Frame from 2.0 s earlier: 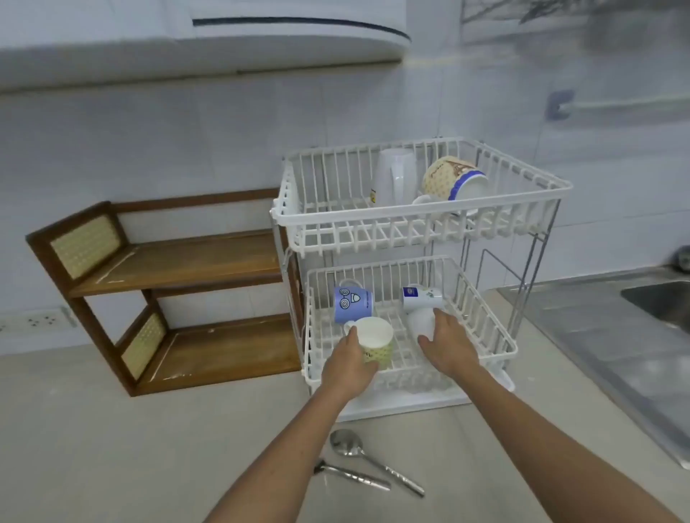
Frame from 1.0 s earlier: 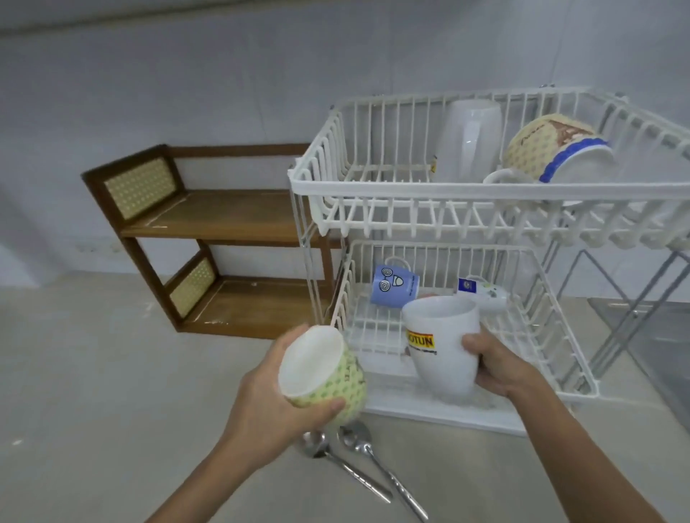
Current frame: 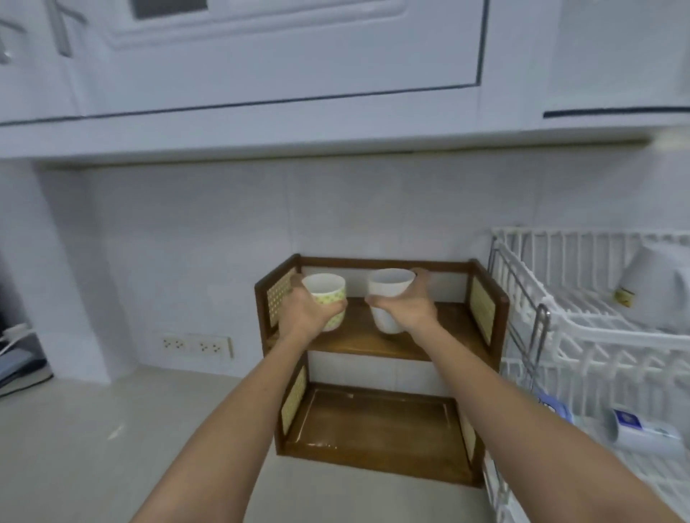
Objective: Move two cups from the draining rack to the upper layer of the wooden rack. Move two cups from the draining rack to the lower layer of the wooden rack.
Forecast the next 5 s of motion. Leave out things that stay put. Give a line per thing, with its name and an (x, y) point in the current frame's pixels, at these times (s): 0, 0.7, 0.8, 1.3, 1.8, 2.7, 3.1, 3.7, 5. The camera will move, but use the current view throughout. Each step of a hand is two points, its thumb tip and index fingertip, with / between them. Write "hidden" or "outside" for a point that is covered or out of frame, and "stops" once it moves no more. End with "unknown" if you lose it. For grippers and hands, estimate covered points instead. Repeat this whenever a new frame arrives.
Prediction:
green patterned mug: (326, 300) (324, 282) (322, 278) (318, 289) stops
white Jotun cup without handle: (389, 299) (377, 279) (374, 277) (370, 287) stops
blue cartoon mug: (554, 408) (554, 408) (554, 408) (554, 408) (554, 408) (536, 406) (530, 400) (638, 458) (320, 388)
small white mug with blue label: (646, 434) (646, 434) (646, 434) (646, 434) (611, 417) (591, 428) (580, 426) (653, 438) (371, 400)
left hand: (346, 299)/(309, 282) (339, 286)/(304, 264) (336, 289)/(302, 263) (477, 425)/(488, 393) (581, 433)/(549, 419) (547, 385)/(527, 410) (549, 381)/(526, 402) (670, 489)/(625, 452) (335, 397)/(304, 369)
right hand: (363, 296)/(409, 269) (355, 284)/(395, 257) (361, 287)/(394, 258) (532, 460)/(531, 415) (643, 448)/(637, 409) (629, 449)/(621, 406) (618, 447)/(614, 404) (663, 467)/(669, 429) (357, 406)/(377, 373)

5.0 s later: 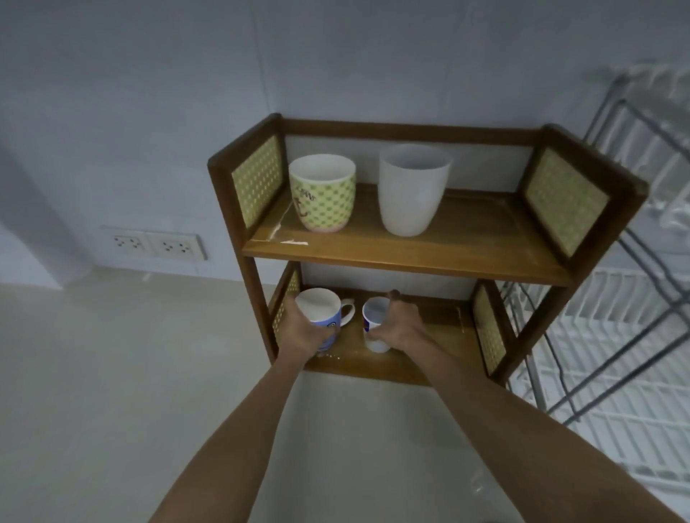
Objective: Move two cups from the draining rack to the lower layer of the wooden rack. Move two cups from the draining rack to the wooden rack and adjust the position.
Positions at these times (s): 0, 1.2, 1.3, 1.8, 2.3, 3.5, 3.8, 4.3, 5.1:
white Jotun mug with handle: outside outside outside outside outside (422, 277) (390, 335) (423, 320) (435, 322)
cream Paris Eiffel Tower mug: outside outside outside outside outside outside (520, 190) (490, 187) (489, 208)
left hand: (339, 327)/(299, 294) outside outside outside outside (494, 347)/(442, 300) (416, 362)/(377, 320) (429, 346)/(405, 334) (438, 338)/(421, 344)
right hand: (365, 336)/(388, 297) outside outside outside outside outside (466, 189)/(549, 154) (450, 197)/(516, 164) (420, 431)/(457, 393)

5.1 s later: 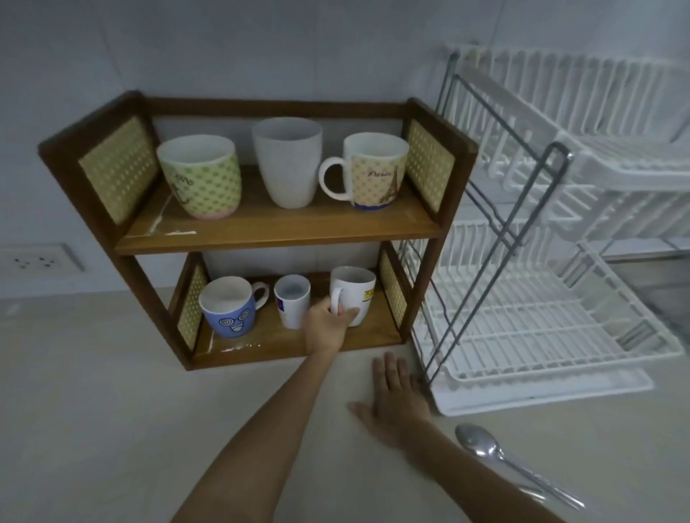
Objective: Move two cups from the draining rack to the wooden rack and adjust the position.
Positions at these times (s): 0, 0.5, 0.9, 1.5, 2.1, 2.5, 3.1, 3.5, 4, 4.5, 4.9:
green patterned mug: (202, 177) (202, 177) (202, 177) (213, 177) (198, 175) (193, 172) (188, 167) stops
white Jotun cup without handle: (288, 162) (288, 162) (288, 162) (295, 172) (298, 174) (281, 171) (279, 173) (294, 175) stops
blue cartoon mug: (230, 307) (230, 307) (230, 307) (230, 307) (230, 307) (230, 307) (230, 307) (230, 307) (230, 307) (241, 315) (241, 307)
white Jotun mug with handle: (353, 294) (367, 306) (349, 294) stops
cream Paris Eiffel Tower mug: (374, 170) (374, 170) (374, 170) (374, 170) (374, 170) (374, 170) (372, 175) (386, 175) (388, 161) (387, 177) (387, 177)
left hand: (358, 309)/(343, 317) (370, 331)/(355, 327) (271, 184)/(269, 182) (237, 173)/(242, 132) (223, 163)/(211, 121) (224, 160)/(207, 134) (291, 143)/(271, 114) (320, 144)/(284, 126) (312, 135)/(306, 101) (241, 320)/(254, 279) (266, 297)/(261, 284)
right hand: (353, 397)/(381, 355) (365, 413)/(394, 369) (326, 255)/(337, 280) (265, 158)/(267, 120) (269, 162)/(265, 121) (273, 161)/(240, 125) (355, 173)/(345, 138) (362, 162)/(376, 135) (365, 129)/(383, 106) (311, 310)/(302, 294) (307, 295)/(285, 276)

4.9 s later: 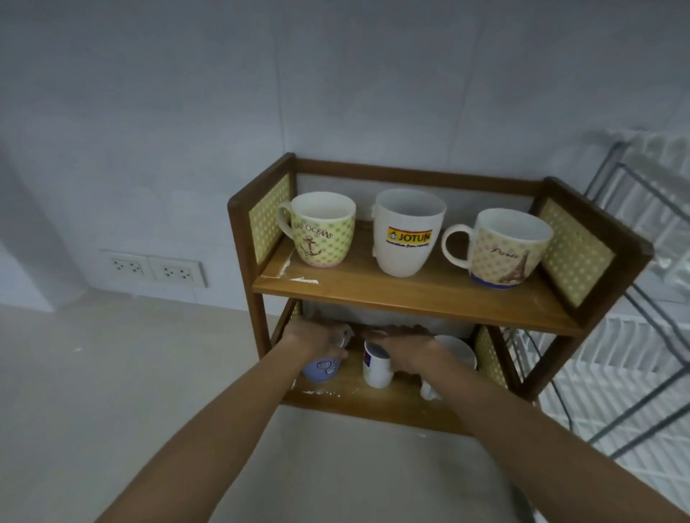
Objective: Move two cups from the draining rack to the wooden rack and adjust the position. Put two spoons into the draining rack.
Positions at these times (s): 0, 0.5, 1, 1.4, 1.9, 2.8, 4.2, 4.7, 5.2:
blue cartoon mug: (321, 359) (333, 366) (326, 361) (322, 358) (315, 361) stops
small white mug with blue label: (377, 363) (377, 371) (377, 365) (380, 367) (377, 362) (386, 370) (394, 383) stops
white Jotun mug with handle: (453, 361) (453, 361) (453, 361) (453, 361) (436, 376) (455, 380) (463, 395) stops
metal spoon: hidden hidden hidden hidden hidden hidden outside outside (589, 446)
metal spoon: hidden hidden hidden hidden hidden outside outside outside (603, 438)
left hand: (345, 353)/(340, 336) (320, 376)/(344, 331) (338, 371)/(334, 327) (337, 367)/(326, 328) (373, 357)/(361, 316) (396, 367)/(398, 332) outside outside (583, 441)/(596, 448)
right hand: (387, 359)/(366, 334) (384, 369)/(357, 344) (370, 365)/(369, 339) (388, 371)/(365, 341) (425, 381)/(408, 344) (428, 373)/(445, 342) outside outside (622, 449)/(616, 450)

